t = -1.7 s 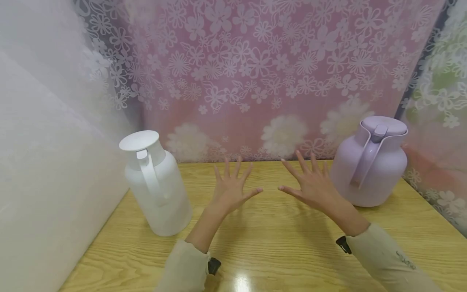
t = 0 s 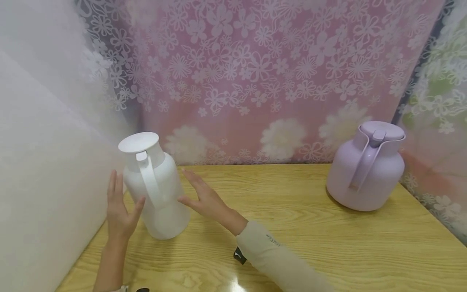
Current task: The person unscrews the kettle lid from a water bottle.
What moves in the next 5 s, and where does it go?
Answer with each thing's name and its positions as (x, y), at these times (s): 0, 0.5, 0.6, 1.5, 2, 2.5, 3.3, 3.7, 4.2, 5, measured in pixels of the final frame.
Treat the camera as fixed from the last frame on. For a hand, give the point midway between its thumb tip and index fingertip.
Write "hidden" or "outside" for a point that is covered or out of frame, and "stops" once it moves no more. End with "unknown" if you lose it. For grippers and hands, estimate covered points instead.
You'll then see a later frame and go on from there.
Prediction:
white thermos jug: (157, 190) (157, 189) (157, 189) (161, 187) (178, 186) (192, 186) (208, 187) (215, 188) stops
white screw lid with lever: (139, 144) (139, 143) (140, 143) (142, 141) (160, 139) (178, 138) (199, 140) (209, 140) (214, 141) (212, 142)
left hand: (139, 186) (142, 189) (142, 190) (145, 188) (160, 187) (176, 185) (193, 186) (201, 185) (205, 183) (205, 184)
right hand: (187, 183) (180, 181) (180, 181) (184, 181) (200, 182) (215, 183) (231, 187) (238, 188) stops

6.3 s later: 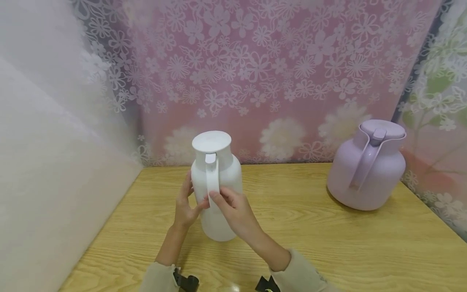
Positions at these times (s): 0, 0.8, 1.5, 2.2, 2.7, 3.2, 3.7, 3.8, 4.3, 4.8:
left hand: (202, 185) (206, 153) (221, 151) (220, 153) (224, 153) (226, 152) (231, 151) (231, 151) (238, 147) (236, 147)

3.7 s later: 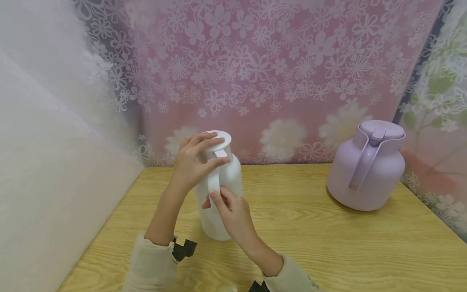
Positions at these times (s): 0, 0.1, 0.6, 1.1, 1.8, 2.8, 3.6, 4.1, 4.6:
left hand: (230, 151) (231, 151) (237, 147) (235, 147) (218, 145) (225, 143) (220, 141) (213, 145) (219, 147)

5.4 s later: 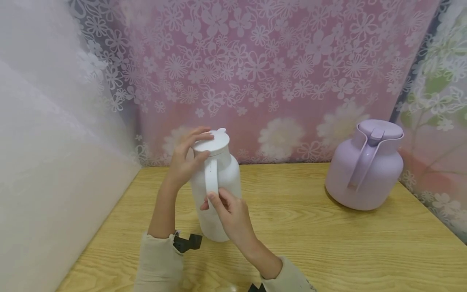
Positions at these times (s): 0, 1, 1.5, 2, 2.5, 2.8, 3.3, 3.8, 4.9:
left hand: (217, 144) (221, 145) (220, 144) (206, 143) (215, 146) (215, 145) (202, 144) (210, 146) (207, 150)

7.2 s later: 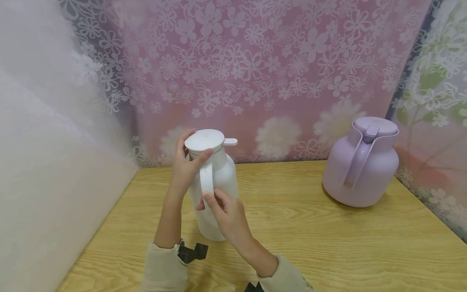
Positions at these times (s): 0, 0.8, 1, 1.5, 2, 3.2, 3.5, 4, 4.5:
white screw lid with lever: (204, 142) (199, 134) (191, 130) (176, 134) (166, 141) (154, 171) (155, 179) (152, 187) (157, 195)
left hand: (208, 139) (203, 132) (195, 127) (180, 131) (169, 138) (157, 169) (157, 176) (155, 184) (159, 188)

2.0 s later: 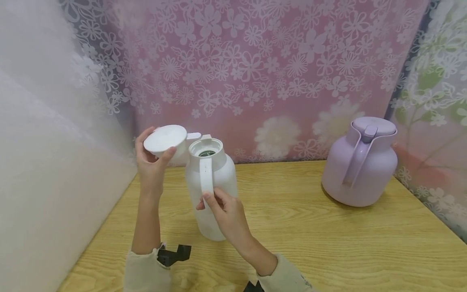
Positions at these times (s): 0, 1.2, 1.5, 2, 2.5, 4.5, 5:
white screw lid with lever: (166, 141) (154, 171) (155, 179) (152, 187) (157, 195) (167, 203) (174, 206)
left hand: (169, 139) (157, 169) (158, 176) (155, 184) (159, 188) (180, 197) (186, 205)

